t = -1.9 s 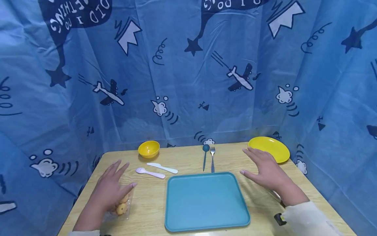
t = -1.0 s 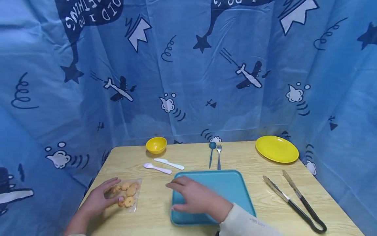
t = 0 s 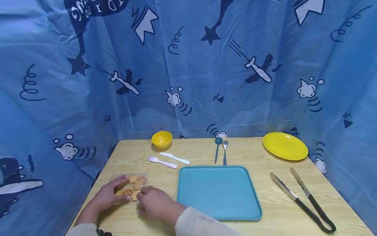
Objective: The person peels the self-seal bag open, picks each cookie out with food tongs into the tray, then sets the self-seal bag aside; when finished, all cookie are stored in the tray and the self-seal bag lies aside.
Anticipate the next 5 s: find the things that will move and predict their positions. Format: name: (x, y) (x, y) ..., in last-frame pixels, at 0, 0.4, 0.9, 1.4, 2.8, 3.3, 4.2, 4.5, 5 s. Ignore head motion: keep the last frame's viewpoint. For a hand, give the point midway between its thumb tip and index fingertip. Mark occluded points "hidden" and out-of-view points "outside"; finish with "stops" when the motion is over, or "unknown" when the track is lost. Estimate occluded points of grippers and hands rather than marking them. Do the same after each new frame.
right hand: (142, 201) (142, 197) (146, 194) (155, 194) (153, 184) (147, 183) (155, 177) (153, 176) (150, 189)

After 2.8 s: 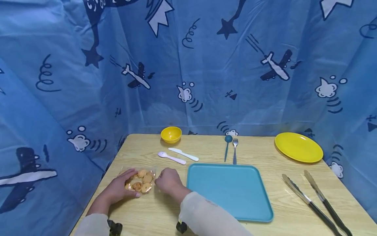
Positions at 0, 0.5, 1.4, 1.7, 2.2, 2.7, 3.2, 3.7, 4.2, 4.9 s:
right hand: (162, 179) (156, 178) (164, 172) (162, 172) (159, 184) (159, 182) (159, 180) stops

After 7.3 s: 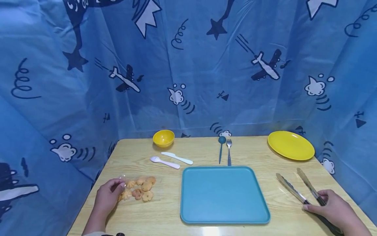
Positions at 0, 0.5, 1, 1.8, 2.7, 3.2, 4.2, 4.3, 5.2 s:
metal tongs with black handles: (310, 197) (308, 193) (244, 165) (173, 181) (161, 182) (164, 178) (169, 179) stops
right hand: (306, 198) (304, 194) (246, 168) (178, 182) (166, 182) (168, 178) (175, 180) stops

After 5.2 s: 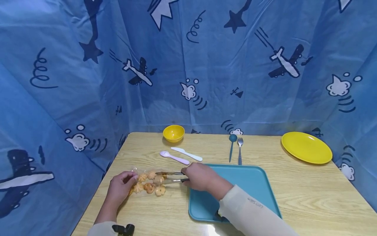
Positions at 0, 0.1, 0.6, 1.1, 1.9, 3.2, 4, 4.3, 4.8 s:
metal tongs with black handles: (181, 177) (182, 176) (185, 176) (191, 176) (224, 177) (185, 177) (215, 177) (237, 178) (240, 179)
round golden cookie: (158, 180) (159, 179) (162, 177) (168, 176) (201, 174) hidden (201, 175) stops
round orange-brown cookie: (163, 175) (163, 175) (163, 175) (163, 175) (163, 175) (162, 178) (190, 175) (211, 173) (215, 175)
right hand: (185, 178) (186, 177) (187, 178) (194, 176) (222, 177) (189, 179) (216, 177) (237, 178) (241, 179)

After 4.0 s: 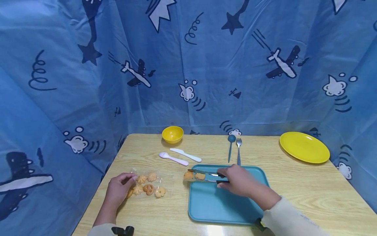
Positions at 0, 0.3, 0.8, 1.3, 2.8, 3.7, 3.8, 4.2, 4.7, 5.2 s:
metal tongs with black handles: (214, 178) (236, 178) (239, 180) (236, 178) (174, 177) (186, 176) (190, 175) (226, 176) (254, 179) (255, 181)
round orange-brown cookie: (189, 176) (210, 174) (214, 175) stops
golden swirl cookie: (152, 177) (152, 177) (152, 177) (152, 177) (153, 177) (162, 177) (165, 176) (199, 172) (227, 173) (228, 175)
right hand: (215, 177) (236, 178) (240, 179) (235, 178) (179, 178) (190, 178) (193, 177) (226, 175) (252, 179) (253, 181)

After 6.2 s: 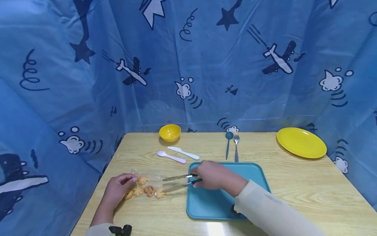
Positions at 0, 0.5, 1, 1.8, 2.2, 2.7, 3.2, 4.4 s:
metal tongs with black handles: (189, 180) (187, 181) (190, 179) (251, 173) (267, 176) (252, 175) (202, 174) (174, 182)
pale flower-shaped cookie: (160, 193) (160, 193) (163, 188) (221, 172) (237, 172) stops
right hand: (194, 180) (189, 179) (192, 177) (249, 172) (265, 176) (250, 174) (205, 174) (181, 181)

